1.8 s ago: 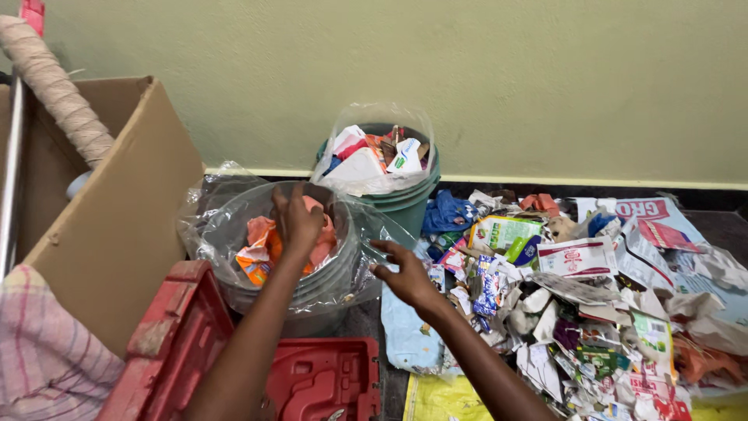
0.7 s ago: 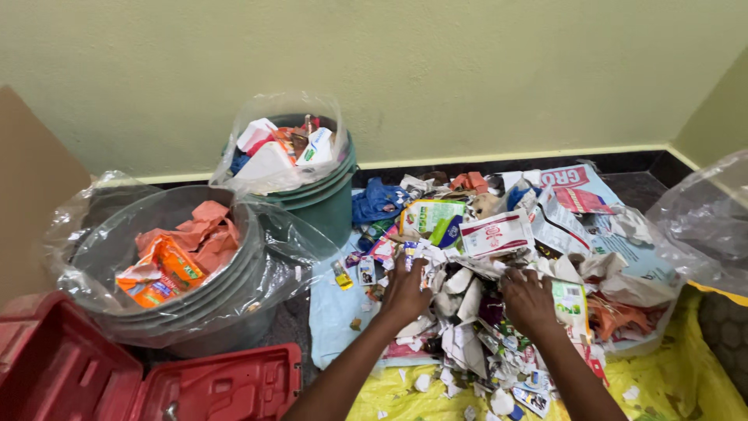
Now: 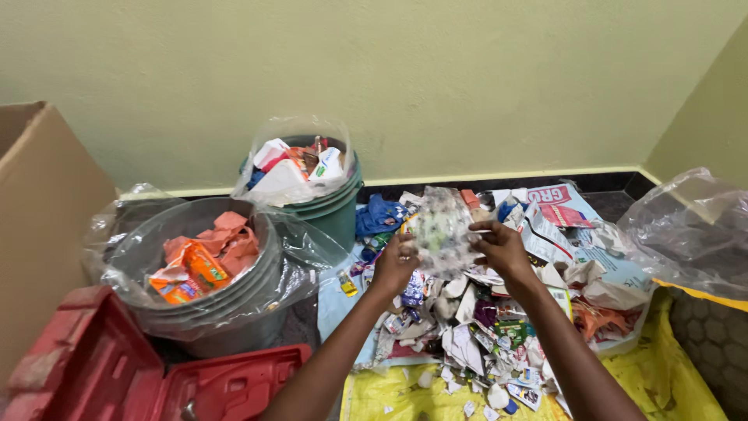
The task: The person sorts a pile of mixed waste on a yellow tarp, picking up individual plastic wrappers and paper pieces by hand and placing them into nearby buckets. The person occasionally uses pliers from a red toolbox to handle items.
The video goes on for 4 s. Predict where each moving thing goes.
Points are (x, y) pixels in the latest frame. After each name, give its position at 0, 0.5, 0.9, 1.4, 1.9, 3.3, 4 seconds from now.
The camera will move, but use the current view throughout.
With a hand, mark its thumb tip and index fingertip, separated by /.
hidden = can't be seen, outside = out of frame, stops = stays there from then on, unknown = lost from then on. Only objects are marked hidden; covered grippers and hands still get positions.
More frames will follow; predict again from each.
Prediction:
clear plastic blister tray: (442, 232) (329, 215) (187, 243) (188, 271) (177, 291) hidden hidden
small white paper scraps: hidden hidden hidden hidden hidden (423, 381) (442, 402)
left hand: (418, 260)/(410, 239) (298, 225)/(296, 211) (162, 251)/(161, 228) (237, 291)/(244, 276) (239, 277)/(241, 271) (398, 393)/(398, 384) (431, 404)/(437, 389)
right hand: (475, 242)/(471, 230) (359, 235)/(357, 212) (241, 241)/(240, 219) (214, 285)/(218, 261) (208, 285)/(211, 260) (485, 358)/(496, 335) (448, 417)/(455, 397)

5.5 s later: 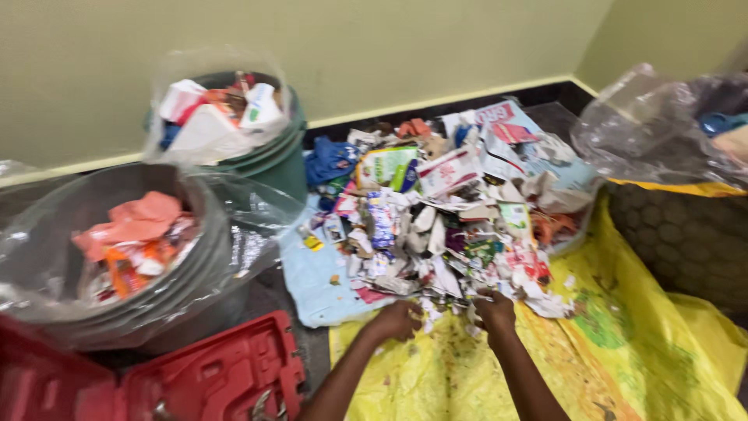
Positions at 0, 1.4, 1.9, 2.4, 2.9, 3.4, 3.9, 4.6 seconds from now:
handful of white paper scraps: (444, 311) (449, 318) (411, 283) (140, 209) (126, 277) hidden hidden hidden
handful of mixed paper scraps: hidden hidden hidden hidden hidden (426, 291) (431, 284) (335, 234)
left hand: (422, 327)/(422, 315) (440, 323)/(451, 309) (400, 289)/(413, 269) (134, 229)/(133, 198) (242, 221)/(240, 198) (393, 312)/(406, 295) (406, 287)/(422, 279) (334, 232)/(325, 218)
right hand: (475, 301)/(478, 294) (450, 327)/(455, 306) (411, 292)/(416, 271) (163, 223)/(145, 184) (361, 221)/(356, 196) (469, 289)/(467, 276) (441, 297)/(449, 249) (337, 245)/(338, 241)

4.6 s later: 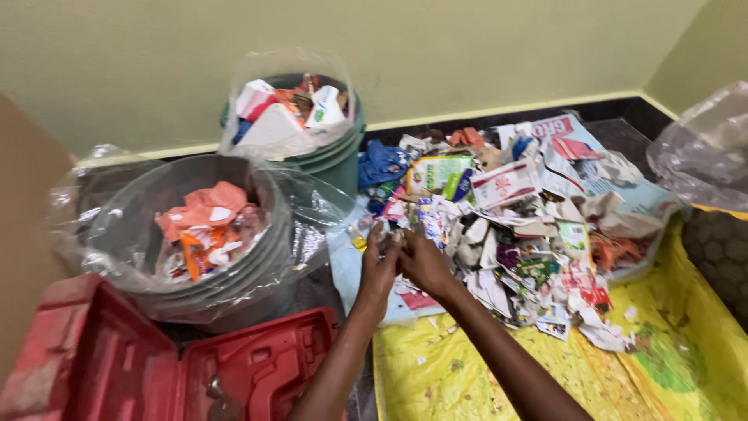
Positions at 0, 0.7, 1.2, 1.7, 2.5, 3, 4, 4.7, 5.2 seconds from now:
crumpled grey-white paper scraps: hidden (489, 292) (489, 292) (489, 292) (509, 290) (428, 230) hidden hidden hidden
left hand: (396, 238)/(386, 223) (258, 231)/(246, 203) (424, 297)/(437, 280) (485, 341)/(478, 304) (503, 320)/(509, 297) (433, 265)/(431, 238) (374, 260)/(381, 249) (530, 375)/(535, 352) (515, 343)/(521, 325)
right hand: (395, 251)/(395, 247) (300, 265)/(306, 215) (444, 327)/(447, 295) (511, 339)/(519, 309) (507, 312)/(514, 286) (434, 261)/(433, 229) (398, 276)/(395, 265) (569, 346)/(570, 326) (556, 343)/(557, 329)

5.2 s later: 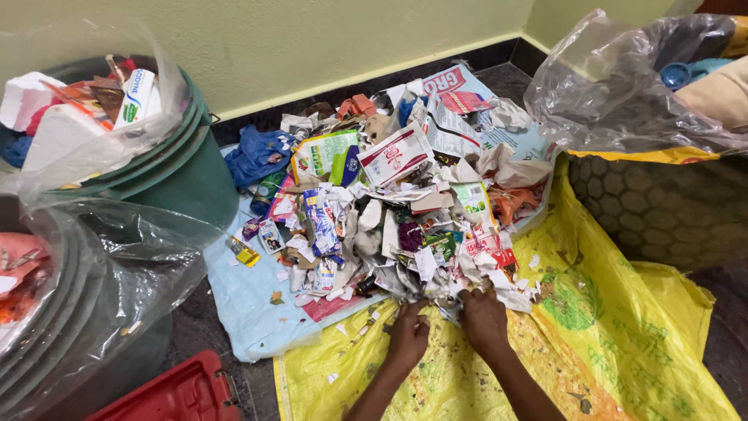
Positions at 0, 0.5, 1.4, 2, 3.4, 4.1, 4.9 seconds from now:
small printed white packet: (460, 308) (459, 325) (433, 356) (433, 356) hidden hidden hidden
bunch of printed wrapper scraps: (445, 302) (438, 285) (48, 262) outside stops
handful of small wrapper scraps: hidden hidden hidden hidden (453, 319) (366, 252) outside
left hand: (423, 322)/(427, 301) (437, 306)/(426, 277) (18, 289)/outside (177, 268)/(167, 270) (455, 340)/(445, 297) (361, 299)/(363, 246) outside
right hand: (462, 312)/(462, 297) (452, 285)/(449, 278) (87, 280)/(91, 259) (265, 266)/(268, 254) (458, 335)/(460, 313) (374, 271)/(369, 250) outside

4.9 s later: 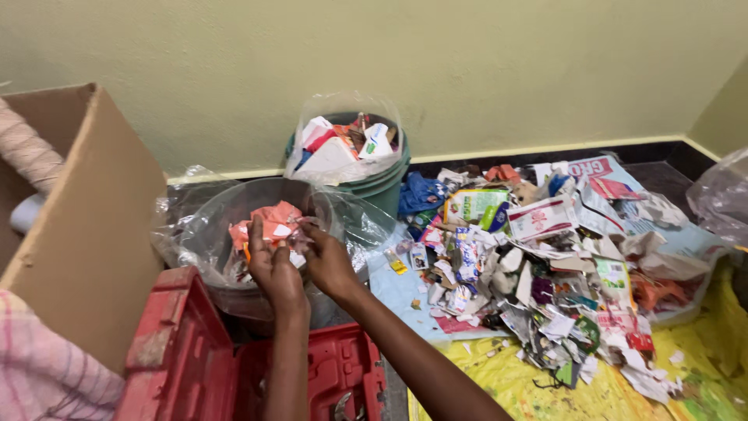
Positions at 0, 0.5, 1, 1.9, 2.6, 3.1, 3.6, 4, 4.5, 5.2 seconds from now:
white torn paper pieces: (557, 323) (557, 323) (557, 323) (540, 307) (276, 221) (229, 249) (229, 249) hidden hidden hidden
handful of foil and paper scraps: hidden hidden hidden hidden hidden hidden (551, 351) (560, 331) (507, 255) (318, 226)
left hand: (285, 246)/(258, 217) (423, 273)/(422, 263) (522, 356)/(529, 349) (542, 320)/(542, 295) (317, 236)/(280, 217) (447, 278)/(450, 270) (536, 350)/(537, 338) (561, 348)/(566, 324) (504, 281)/(509, 258) (316, 226)/(289, 203)
right hand: (306, 250)/(302, 228) (479, 299)/(478, 292) (567, 350)/(571, 336) (554, 310)/(549, 302) (349, 235)/(351, 209) (459, 298)/(458, 284) (564, 353)/(566, 338) (563, 351)/(566, 327) (511, 277)/(507, 256) (347, 238)/(335, 209)

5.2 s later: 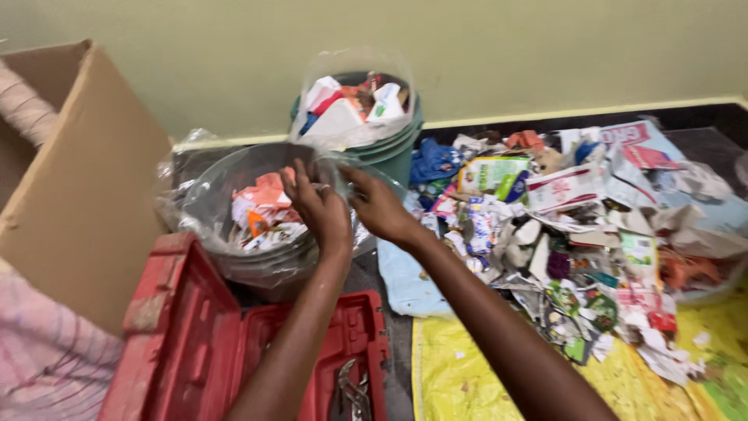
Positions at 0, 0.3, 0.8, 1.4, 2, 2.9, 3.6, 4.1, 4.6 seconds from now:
dark green printed wrapper: (563, 298) (563, 298) (570, 302) (577, 306) (569, 306) (553, 280) (400, 248) (281, 224) (281, 224)
light green and grey wrapper: (575, 349) (575, 349) (575, 349) (575, 349) (575, 349) (575, 349) (575, 349) (577, 331) (578, 314)
left hand: (322, 185)/(294, 159) (481, 184)/(488, 138) (601, 312)/(605, 283) (558, 300)/(554, 285) (555, 302)/(558, 291) (559, 291)/(562, 282) (319, 173)/(308, 174) (488, 253)/(479, 230) (569, 340)/(562, 310)
right hand: (354, 198)/(342, 167) (567, 216)/(557, 196) (661, 319)/(647, 297) (589, 316)/(589, 295) (585, 312)/(586, 293) (560, 291)/(556, 274) (357, 198)/(351, 172) (550, 268)/(546, 254) (590, 334)/(584, 314)

